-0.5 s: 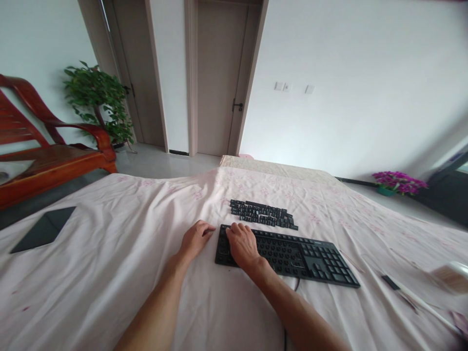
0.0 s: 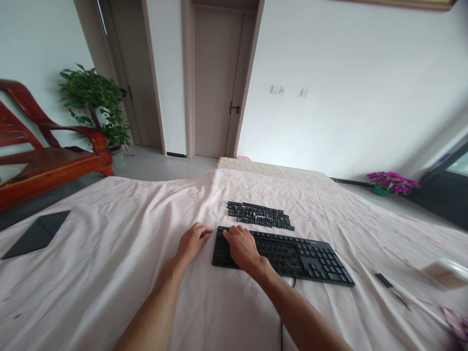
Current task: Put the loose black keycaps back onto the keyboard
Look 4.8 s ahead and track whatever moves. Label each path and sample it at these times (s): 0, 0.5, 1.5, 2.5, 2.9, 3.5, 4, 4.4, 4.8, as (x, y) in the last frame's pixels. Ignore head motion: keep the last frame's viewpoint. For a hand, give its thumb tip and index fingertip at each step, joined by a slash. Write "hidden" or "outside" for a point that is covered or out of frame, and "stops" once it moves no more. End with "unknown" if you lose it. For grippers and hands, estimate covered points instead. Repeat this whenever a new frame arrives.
black keycap: (238, 219) (238, 218) (234, 243) (236, 243) (235, 235) (230, 235) stops
right hand: (232, 238)/(226, 238) (240, 216)/(239, 220) (237, 245)/(234, 246) (238, 245)/(235, 247) (237, 237)/(234, 237) (232, 236)/(231, 240) (233, 238)/(231, 241) (234, 243)/(229, 240) (244, 222)/(240, 226)

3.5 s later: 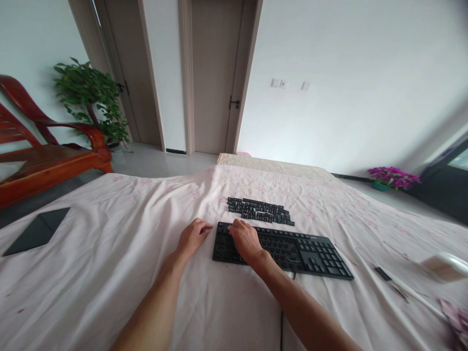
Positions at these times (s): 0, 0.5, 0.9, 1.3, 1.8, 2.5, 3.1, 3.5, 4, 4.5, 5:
black keycap: (244, 215) (244, 215) (244, 215) (243, 215) (243, 215) (239, 219) (239, 222) (237, 230) stops
right hand: (232, 231)/(231, 235) (233, 233)/(231, 236) (234, 238)/(229, 235) (244, 218)/(240, 221) (244, 213)/(243, 216) (239, 219)/(238, 219) (240, 220)/(237, 220) (238, 232)/(237, 232) (238, 233)/(237, 235) (238, 233)/(237, 237) (238, 232)/(235, 232)

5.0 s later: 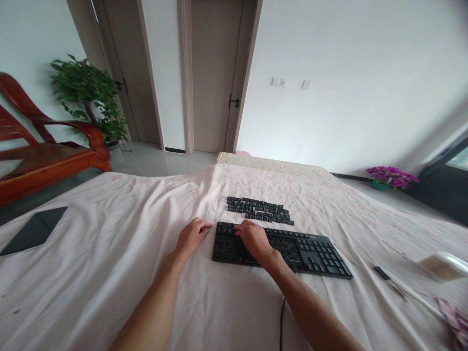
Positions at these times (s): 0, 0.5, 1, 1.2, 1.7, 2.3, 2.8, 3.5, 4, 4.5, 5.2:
black keycap: (247, 215) (247, 215) (247, 215) (247, 215) (247, 215) (247, 215) (247, 215) (247, 215) (243, 230) stops
right hand: (238, 231)/(235, 232) (238, 231)/(236, 232) (238, 233)/(237, 236) (239, 231)/(237, 235) (238, 232)/(237, 234) (241, 237)/(236, 238) (248, 221)/(243, 222) (249, 214)/(248, 216) (243, 230)/(242, 229) (241, 233)/(242, 236) (243, 235)/(242, 239)

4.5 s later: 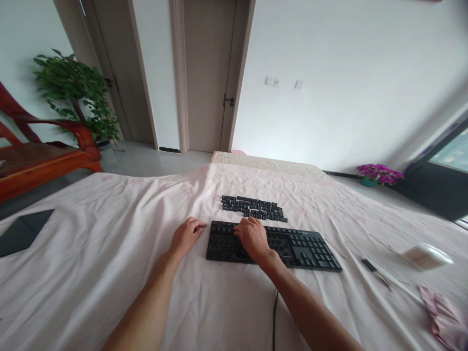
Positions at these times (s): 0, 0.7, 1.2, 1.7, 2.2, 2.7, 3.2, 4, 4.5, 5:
black keycap: (246, 214) (246, 214) (246, 214) (246, 214) (242, 218) (242, 218) (242, 230) stops
right hand: (235, 232)/(236, 234) (237, 233)/(236, 237) (238, 239)/(235, 240) (248, 212)/(248, 216) (243, 217)/(243, 217) (242, 218)/(241, 218) (243, 229)/(241, 229) (242, 234)/(241, 237) (246, 238)/(241, 238) (253, 211)/(252, 216)

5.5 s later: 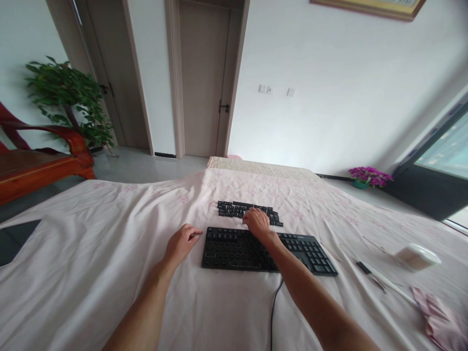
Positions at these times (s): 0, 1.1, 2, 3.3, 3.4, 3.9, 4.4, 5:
black keycap: (244, 220) (242, 233) (240, 236) stops
black keycap: hidden hidden (250, 221) (248, 221) (246, 223) (245, 223) (247, 236) (246, 237)
right hand: (244, 220)/(245, 222) (244, 232)/(241, 230) (243, 238)/(241, 244) (249, 221)/(248, 222) (248, 222)/(246, 223) (246, 223)/(244, 222) (249, 237)/(245, 236) (250, 241)/(247, 244)

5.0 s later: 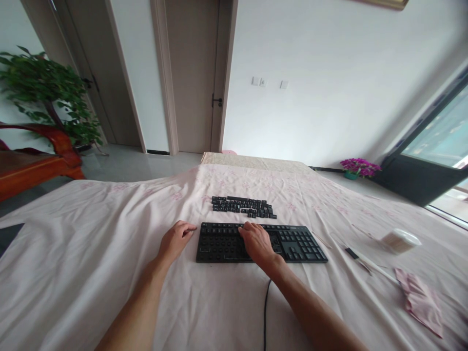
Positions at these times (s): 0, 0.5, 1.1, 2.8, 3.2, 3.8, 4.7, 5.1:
black keycap: (249, 214) (249, 214) (249, 216) (246, 232) stops
right hand: (244, 234)/(241, 237) (250, 224)/(244, 226) (249, 214)/(249, 215) (247, 233)/(248, 236) (251, 238)/(246, 236) (257, 222)/(252, 224) (255, 217)/(254, 216) (251, 217)/(250, 218)

